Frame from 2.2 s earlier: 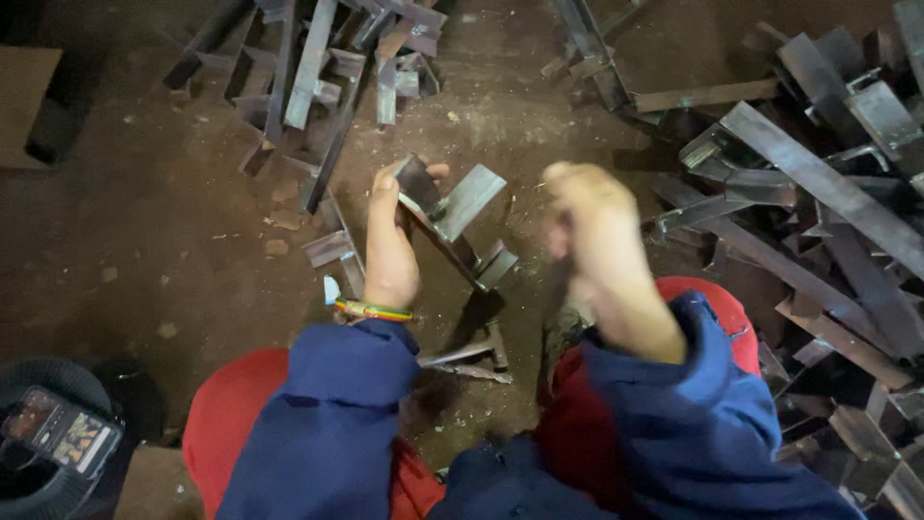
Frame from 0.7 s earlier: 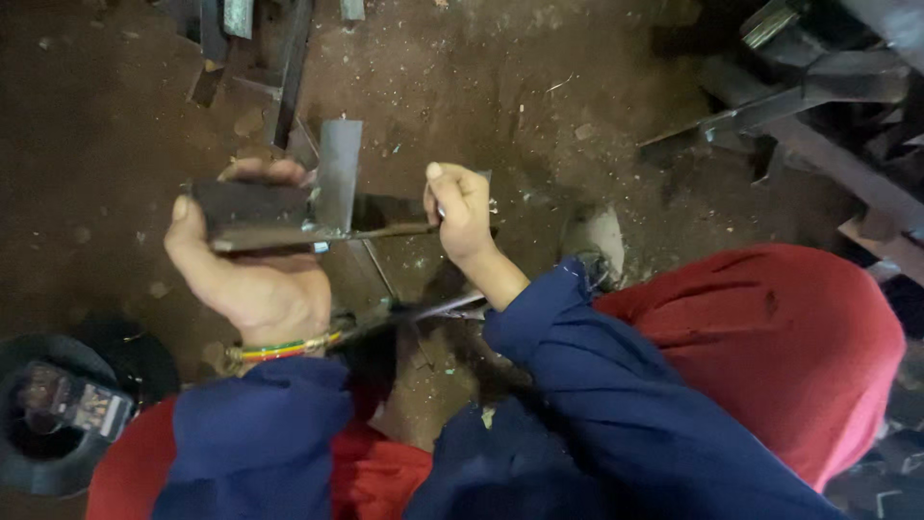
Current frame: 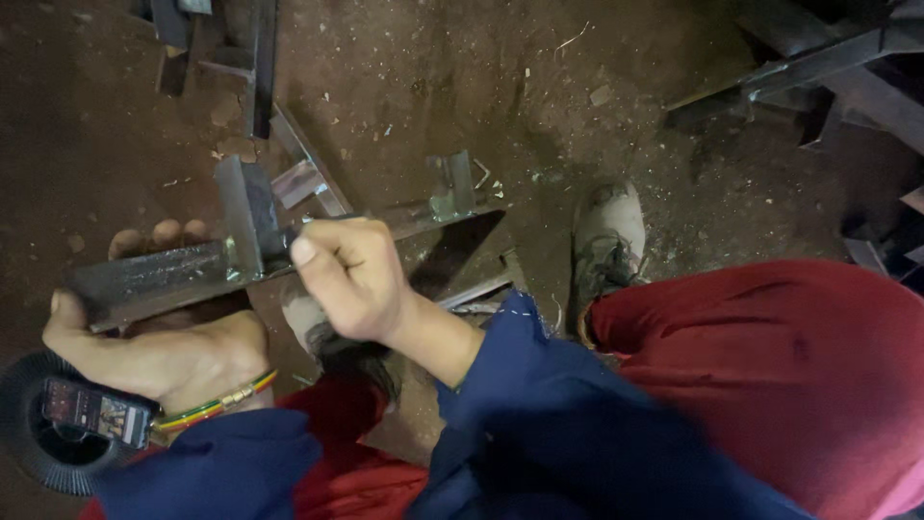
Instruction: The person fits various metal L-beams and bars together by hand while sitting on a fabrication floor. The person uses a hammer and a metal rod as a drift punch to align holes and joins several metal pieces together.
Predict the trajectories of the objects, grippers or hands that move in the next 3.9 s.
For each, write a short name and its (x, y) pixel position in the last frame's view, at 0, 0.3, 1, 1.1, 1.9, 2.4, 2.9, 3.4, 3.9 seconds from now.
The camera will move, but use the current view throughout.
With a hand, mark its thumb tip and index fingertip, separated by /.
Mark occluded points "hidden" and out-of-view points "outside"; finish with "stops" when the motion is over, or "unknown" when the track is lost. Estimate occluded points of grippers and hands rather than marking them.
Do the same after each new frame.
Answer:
welded steel angle bracket with two tabs: (282, 253) (293, 246) (290, 263) (292, 260) (260, 265) (245, 275) (231, 292) (228, 287) (238, 288)
steel chisel rod: (293, 235) (356, 222) (405, 245) (410, 238) (419, 234) (445, 218) (402, 243) (442, 211) (450, 220)
left hand: (66, 303)/(134, 241) (70, 312)/(134, 247) (46, 315)/(111, 248) (88, 300)/(154, 254) (61, 291)/(147, 235) (27, 304)/(102, 245) (28, 326)/(100, 261) (46, 319)/(120, 261) (31, 318)/(127, 249)
right hand: (305, 256)/(345, 283) (358, 213)/(372, 247) (398, 195)/(402, 229) (406, 191)/(406, 228) (418, 178)/(415, 211) (470, 153)/(451, 193) (399, 184)/(397, 224) (477, 149)/(456, 190) (477, 150)/(460, 189)

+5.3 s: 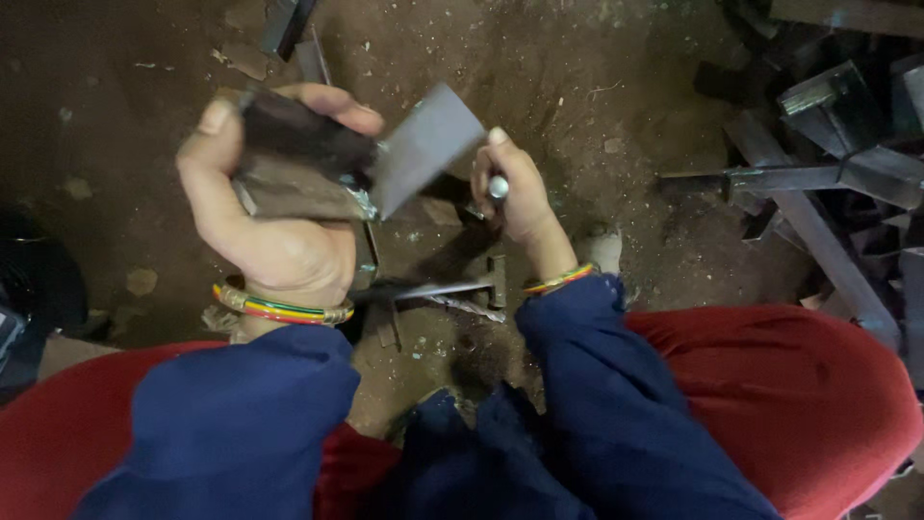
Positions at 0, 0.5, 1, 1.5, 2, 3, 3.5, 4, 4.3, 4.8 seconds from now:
welded steel angle bracket with two tabs: (368, 181) (355, 188) (356, 190) (357, 179) (367, 167) (398, 166) (384, 169) (382, 162) (403, 167) (377, 161)
steel chisel rod: (494, 195) (539, 203) (548, 194) (559, 178) (585, 154) (538, 176) (523, 183) (536, 193) (581, 151) (482, 194)
left hand: (186, 108)/(289, 97) (204, 107)/(307, 98) (210, 102)/(325, 103) (169, 95)/(270, 92) (162, 105)/(275, 96) (153, 110)/(268, 78) (149, 100)/(264, 75) (157, 80)/(273, 74) (205, 85)/(313, 77) (128, 95)/(240, 69)
right hand: (499, 126)/(488, 184) (597, 144)/(586, 157) (637, 145)/(624, 143) (634, 140)/(619, 148) (672, 140)/(647, 147) (601, 143)/(589, 151) (589, 146)/(580, 154) (598, 162)/(592, 168) (708, 114)/(664, 133) (544, 205)/(535, 205)

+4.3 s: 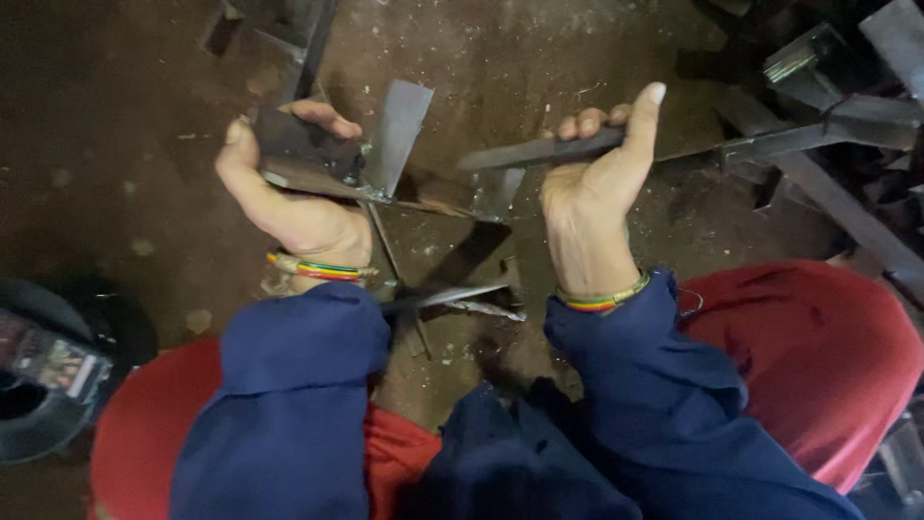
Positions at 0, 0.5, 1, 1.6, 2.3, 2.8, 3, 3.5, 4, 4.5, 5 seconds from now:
welded steel angle bracket with two tabs: (380, 176) (367, 179) (374, 180) (375, 178) (381, 184) (368, 183) (338, 185) (331, 188) (339, 190) stops
steel chisel rod: (552, 149) (483, 205) (462, 202) (482, 209) (456, 206) (443, 202) (448, 177) (460, 166) (497, 157) (478, 182) (518, 165)
left hand: (222, 132)/(301, 116) (174, 150)/(252, 120) (183, 144)/(267, 114) (178, 142)/(269, 120) (199, 145)/(294, 125) (173, 150)/(243, 126) (133, 155)/(216, 131) (126, 171)/(199, 143) (141, 173)/(226, 147) (160, 165)/(251, 143) (141, 181)/(236, 155)
right hand: (658, 97)/(623, 121) (543, 207)/(533, 208) (523, 198)/(521, 201) (532, 205)/(526, 209) (514, 199)/(512, 202) (500, 194)/(497, 197) (512, 163)/(515, 155) (527, 114)/(511, 119) (581, 105)/(567, 117) (566, 122)/(548, 133) (625, 140)/(599, 150)

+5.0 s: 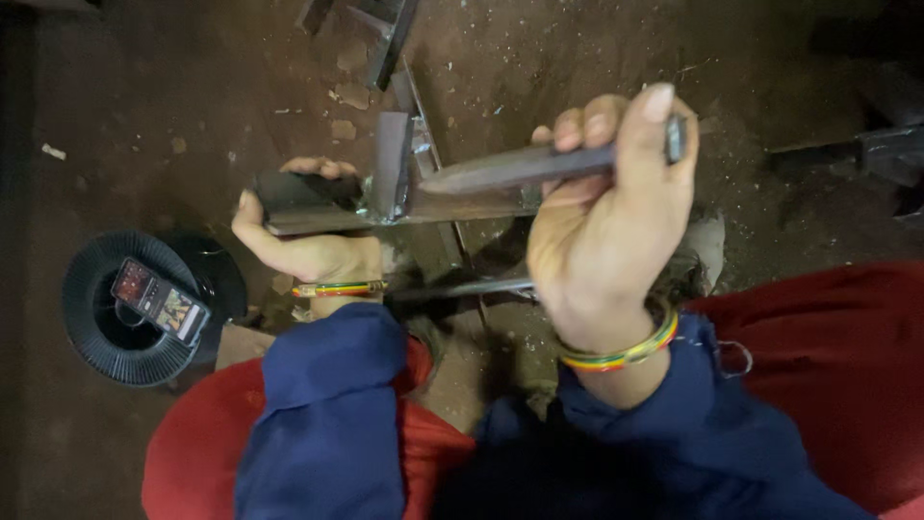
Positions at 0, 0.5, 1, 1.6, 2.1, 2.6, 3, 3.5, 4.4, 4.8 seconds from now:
welded steel angle bracket with two tabs: (397, 202) (398, 206) (417, 206) (476, 208) (499, 223) (527, 256) (532, 269) (507, 292) (363, 136) (486, 178)
steel chisel rod: (549, 163) (492, 191) (519, 183) (631, 210) (612, 219) (594, 207) (601, 208) (572, 250) (779, 229) (759, 228)
left hand: (236, 201)/(306, 174) (250, 205)/(315, 175) (273, 204)/(338, 179) (355, 174)/(427, 157) (401, 195)/(461, 179) (465, 261)/(521, 212) (467, 226)/(515, 213) (535, 216)/(547, 206) (443, 175)/(431, 164) (497, 211)/(497, 190)
right hand: (658, 129)/(634, 141) (542, 135)/(538, 138) (574, 128)/(571, 141) (743, 153)/(727, 158) (623, 148)/(633, 154) (558, 193)/(554, 203) (565, 203)/(565, 213) (543, 243)/(552, 243) (877, 126)/(838, 143) (842, 121)/(811, 137)

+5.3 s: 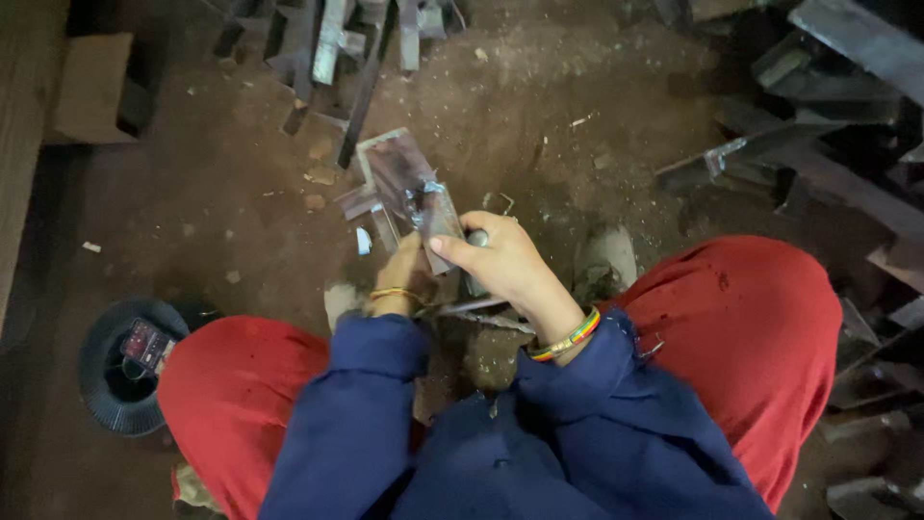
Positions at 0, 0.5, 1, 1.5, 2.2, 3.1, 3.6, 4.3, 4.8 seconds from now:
steel chisel rod: (476, 248) (477, 258) (506, 141) (379, 108) (396, 117) (410, 118) (453, 96) (456, 93) (407, 117)
left hand: (414, 234)/(430, 227) (376, 127)/(411, 130) (397, 108)/(429, 108) (405, 98)/(444, 127) (396, 107)/(441, 122) (390, 118)/(426, 122) (398, 116)/(433, 123) (391, 120)/(430, 121) (383, 116)/(424, 115)
right hand: (434, 244)/(447, 239) (443, 250)/(455, 247) (545, 1)/(538, 141) outside/(418, 40) (477, 8)/(460, 79) outside/(467, 81) outside/(476, 73) outside/(484, 69) (467, 0)/(451, 87)

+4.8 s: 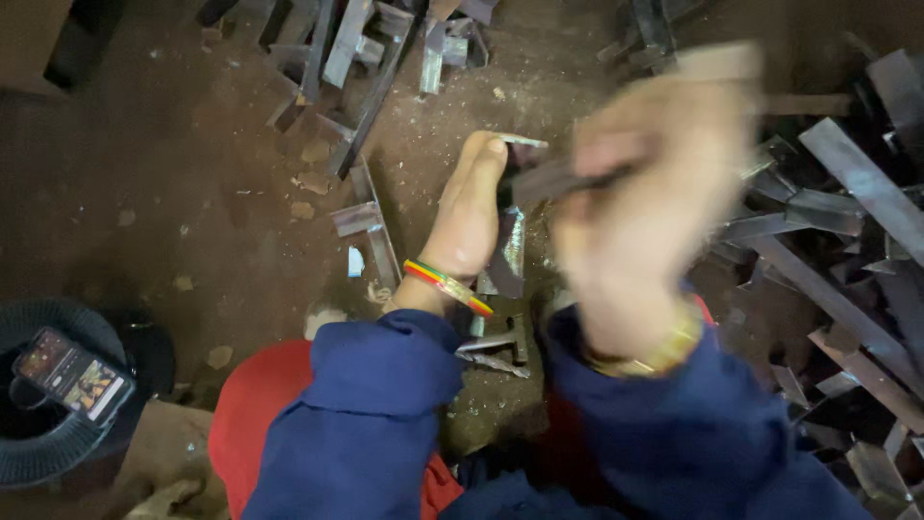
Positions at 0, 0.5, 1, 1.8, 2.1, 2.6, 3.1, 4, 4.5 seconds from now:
welded steel angle bracket with two tabs: (508, 231) (500, 234) (500, 230) (499, 231) (501, 226) (516, 230) (510, 223) (491, 219) (486, 214)
steel chisel rod: (595, 170) (573, 187) (623, 174) (609, 150) (614, 142) (567, 150) (617, 131) (565, 219) (596, 230)
left hand: (490, 148)/(522, 152) (476, 137)/(499, 151) (474, 140)/(496, 144) (472, 138)/(490, 151) (480, 134)/(508, 139) (499, 134)/(505, 146) (491, 134)/(500, 143) (453, 118)/(468, 130) (443, 117)/(459, 131)
right hand: (735, 77)/(659, 151) (685, 78)/(641, 150) (755, 103)/(693, 172) (732, 95)/(681, 107) (708, 117)/(702, 102) (613, 91)/(631, 88) (684, 41)/(709, 50) (610, 202)/(649, 191) (653, 220)/(704, 207)

